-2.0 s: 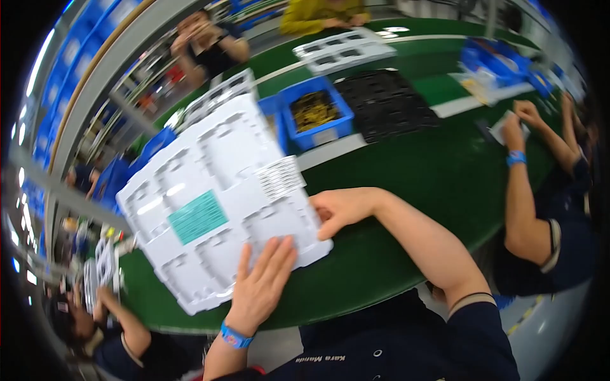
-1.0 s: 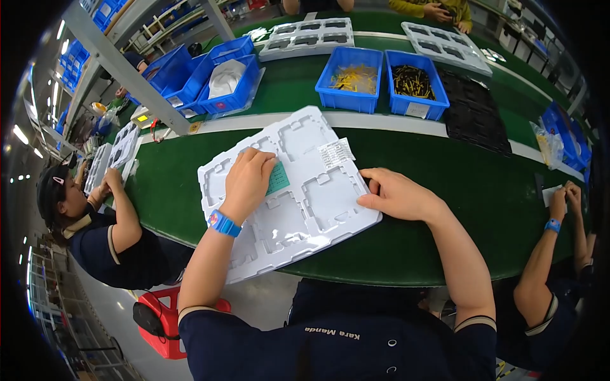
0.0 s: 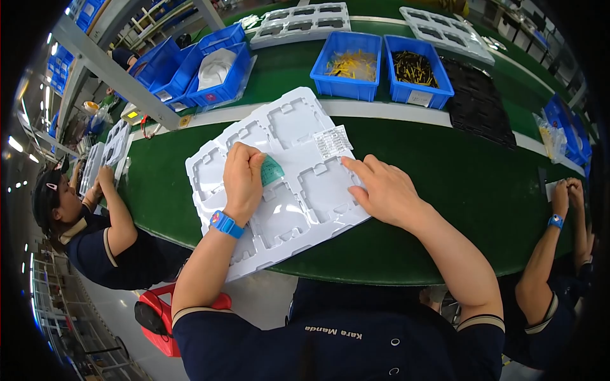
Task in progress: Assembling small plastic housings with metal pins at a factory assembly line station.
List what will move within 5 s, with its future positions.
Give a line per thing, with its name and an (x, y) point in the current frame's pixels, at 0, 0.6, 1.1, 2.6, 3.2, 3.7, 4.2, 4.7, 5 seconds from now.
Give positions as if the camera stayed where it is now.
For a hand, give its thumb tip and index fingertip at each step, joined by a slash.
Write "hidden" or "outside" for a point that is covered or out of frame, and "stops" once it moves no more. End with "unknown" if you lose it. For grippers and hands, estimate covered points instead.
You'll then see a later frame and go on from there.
teal paper label: (270, 170) (254, 177) (234, 161) (202, 179) (275, 117) (349, 77) (354, 71) stops
left hand: (255, 150)/(252, 156) (249, 164)/(245, 162) (231, 161)/(227, 160) (202, 181)/(196, 172) (271, 113)/(273, 98) (340, 65)/(343, 62) (342, 39)/(345, 34) (351, 240)/(374, 215) (340, 230)/(363, 219)
right hand: (356, 191)/(348, 163) (356, 190)/(348, 163) (355, 190)/(347, 163) (358, 186)/(348, 160) (356, 185)/(346, 161) (352, 192)/(345, 166) (340, 192)/(339, 161) (516, 159)/(525, 154) (527, 186)/(536, 182)

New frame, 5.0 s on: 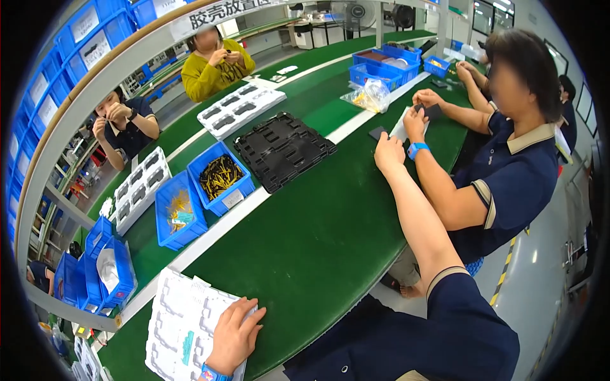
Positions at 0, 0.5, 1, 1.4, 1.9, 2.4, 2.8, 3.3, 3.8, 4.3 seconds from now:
white moulded plastic tray: (195, 329) (182, 325) (178, 327) stops
black L-shaped housing: (378, 133) (366, 135) (347, 156) (327, 176) (267, 296) (266, 295) (267, 297) (260, 293) (249, 287) (235, 283)
bunch of black and yellow strips: hidden hidden hidden hidden hidden hidden (228, 157) (272, 243) (271, 233) (271, 233)
thin strip with yellow backing: hidden hidden hidden hidden hidden hidden hidden hidden (267, 238) (262, 272)
left hand: (258, 328)/(262, 311) (242, 333)/(251, 324) (253, 322)/(258, 313) (262, 312)/(265, 306) (272, 312)/(249, 283) (277, 310)/(259, 282) (279, 310)/(259, 283) (275, 305)/(249, 281) (249, 285)/(247, 276) (239, 280)/(230, 259)
right hand: (380, 148)/(384, 137) (357, 144)/(371, 136) (354, 139)/(371, 134) (337, 187)/(341, 172) (235, 210)/(237, 204) (219, 188)/(217, 175) (228, 161)/(227, 159) (263, 238)/(265, 235) (272, 239)/(271, 233) (265, 270)/(268, 264)

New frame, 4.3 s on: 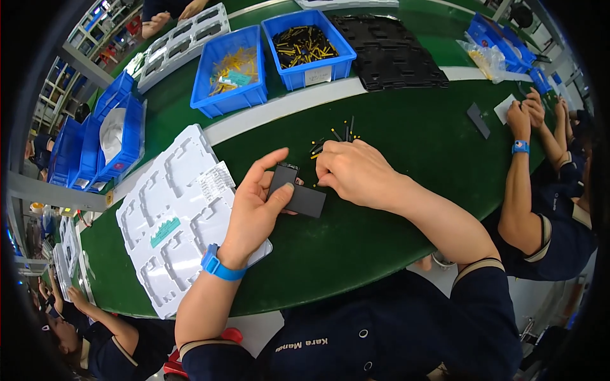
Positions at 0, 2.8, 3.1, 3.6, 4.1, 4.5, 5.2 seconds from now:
left hand: (291, 185)/(286, 152) (290, 192)/(281, 179) (301, 195)/(294, 183) (297, 190)/(290, 159) (293, 187)/(288, 155) (287, 188)/(284, 159) (296, 194)/(289, 172)
right hand: (322, 181)/(329, 175) (294, 169)/(295, 173) (303, 171)/(304, 175) (308, 158)/(304, 168) (313, 172)/(305, 167) (308, 172)/(301, 177) (301, 173)/(302, 178)

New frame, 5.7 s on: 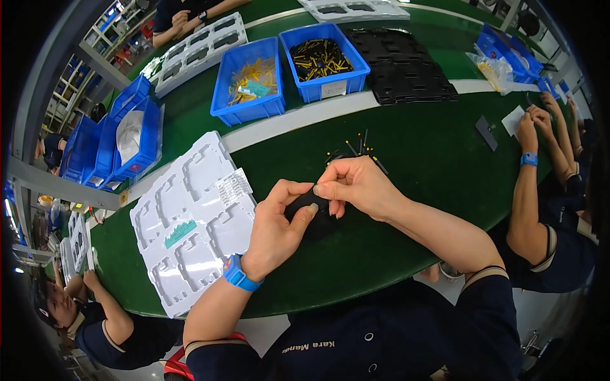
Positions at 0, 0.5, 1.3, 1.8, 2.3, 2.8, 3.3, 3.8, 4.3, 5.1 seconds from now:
left hand: (312, 208)/(308, 189) (314, 206)/(313, 180) (311, 208)/(311, 183) (313, 208)/(313, 183) (302, 198)/(301, 170) (302, 197)/(302, 169) (317, 207)/(307, 176) (317, 210)/(303, 191) (319, 206)/(307, 181) (316, 202)/(303, 171)
right hand: (316, 187)/(319, 193) (321, 174)/(324, 191) (318, 185)/(322, 194) (315, 190)/(329, 196) (330, 191)/(318, 190) (323, 190)/(319, 187) (318, 188)/(321, 197) (315, 189)/(319, 196) (318, 183)/(321, 191) (323, 188)/(323, 182)

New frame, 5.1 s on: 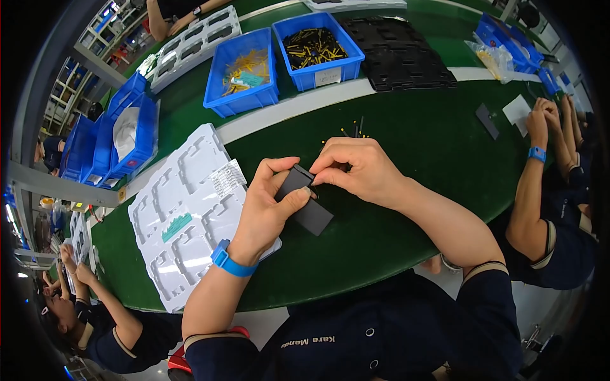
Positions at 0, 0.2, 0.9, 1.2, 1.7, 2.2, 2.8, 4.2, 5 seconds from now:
white moulded plastic tray: (189, 216) (189, 216) (189, 216) (189, 216) (189, 216) (189, 216) (189, 216) (201, 236) (204, 229)
black L-shaped housing: (305, 202) (307, 203) (305, 196) (305, 196) (215, 175) (182, 168) (187, 161) (238, 235) (238, 235)
left hand: (310, 192)/(297, 161) (312, 194)/(298, 162) (314, 197)/(294, 175) (314, 198)/(297, 176) (202, 166)/(202, 137) (174, 156)/(168, 151) (179, 167)/(171, 154) (221, 279)/(220, 240) (270, 269)/(227, 218)
right hand: (317, 177)/(318, 171) (319, 176)/(319, 170) (310, 170)/(313, 177) (309, 175)/(312, 180) (365, 124)/(359, 116) (370, 124)/(377, 120) (373, 114)/(367, 109) (372, 117)/(368, 115) (371, 118)/(367, 116)

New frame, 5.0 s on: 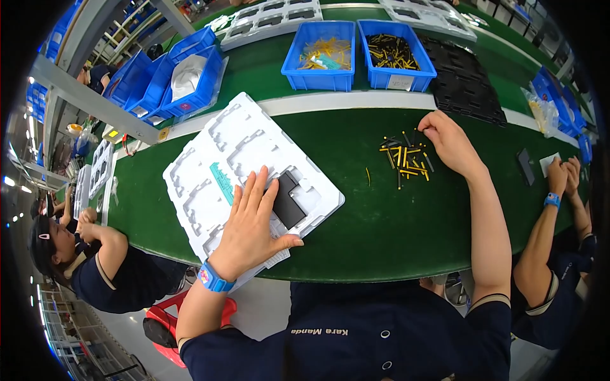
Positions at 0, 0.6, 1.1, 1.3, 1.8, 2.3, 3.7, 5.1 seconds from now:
white moulded plastic tray: (248, 186) (249, 172) (253, 163) (253, 160) (248, 159) stops
black L-shaped housing: (288, 201) (281, 199) (284, 198) (282, 178) stops
black L-shaped housing: (526, 166) (526, 166) (526, 166) (526, 166) (526, 166) (526, 166) (526, 166) (383, 216)
thin strip with yellow backing: hidden hidden hidden (415, 119) (381, 159) (375, 170) (430, 115) (391, 207)
left hand: (298, 243)/(273, 182) (272, 177)/(290, 171) (273, 170)/(290, 170) (262, 154)/(283, 150) (366, 169)/(366, 156) (364, 171)/(362, 170) (356, 155)/(361, 150) (366, 236)/(370, 179)
right hand: (428, 132)/(425, 128) (427, 131)/(424, 128) (430, 130)/(426, 122) (415, 129)/(415, 118) (389, 162)/(392, 157) (386, 169)/(388, 165) (435, 122)/(436, 119) (393, 209)/(394, 207)

